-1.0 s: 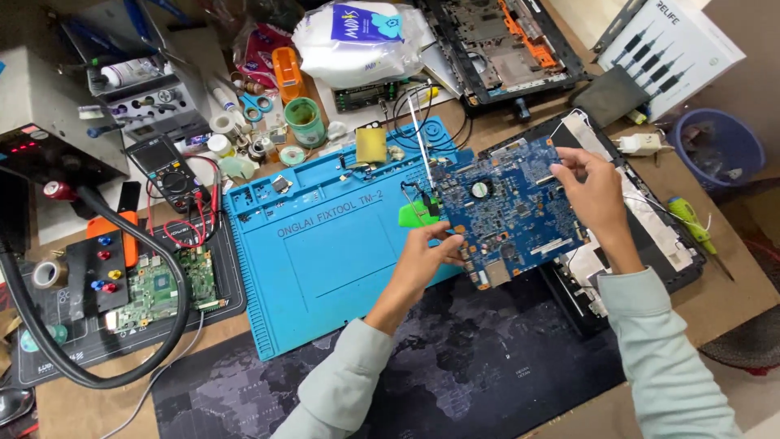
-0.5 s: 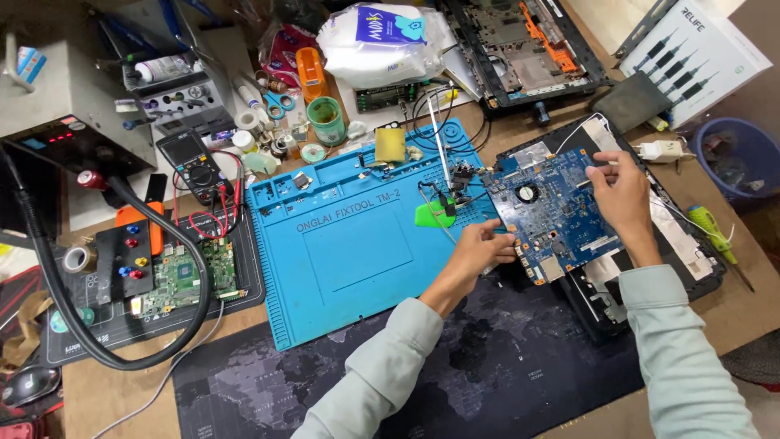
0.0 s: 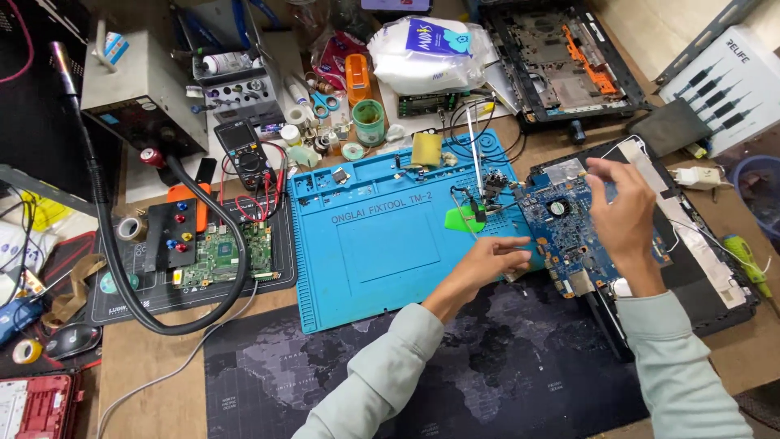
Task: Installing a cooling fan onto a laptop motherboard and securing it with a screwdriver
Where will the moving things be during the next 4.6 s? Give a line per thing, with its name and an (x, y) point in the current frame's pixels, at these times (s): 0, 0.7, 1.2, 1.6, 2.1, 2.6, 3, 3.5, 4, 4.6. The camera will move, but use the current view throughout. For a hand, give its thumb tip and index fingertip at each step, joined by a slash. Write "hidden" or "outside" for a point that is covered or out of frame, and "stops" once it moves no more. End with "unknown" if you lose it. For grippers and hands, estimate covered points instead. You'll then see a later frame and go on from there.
green laptop motherboard: (225, 254) (225, 254) (225, 254) (228, 254) (242, 250) (252, 248) (291, 246) (360, 242) stops
black flexible hose: (171, 330) (171, 330) (162, 330) (154, 332) (136, 334) (129, 338) (136, 337) (166, 327) (176, 325) (176, 325)
left hand: (531, 254)/(530, 238) (286, 232)/(287, 229) (246, 254)/(228, 253) (236, 254)/(226, 253) (217, 251)/(212, 250) (208, 256)/(205, 252) (217, 256)/(209, 253) (252, 251)/(232, 237) (303, 254)/(309, 244) (305, 255)/(306, 243)
right hand: (592, 176)/(588, 161) (337, 238)/(359, 255) (277, 243)/(274, 232) (259, 248)/(270, 235) (266, 245)/(275, 240) (283, 240)/(288, 235) (338, 227)/(334, 222) (403, 228)/(398, 220) (405, 235)/(400, 226) (405, 237)/(401, 222)

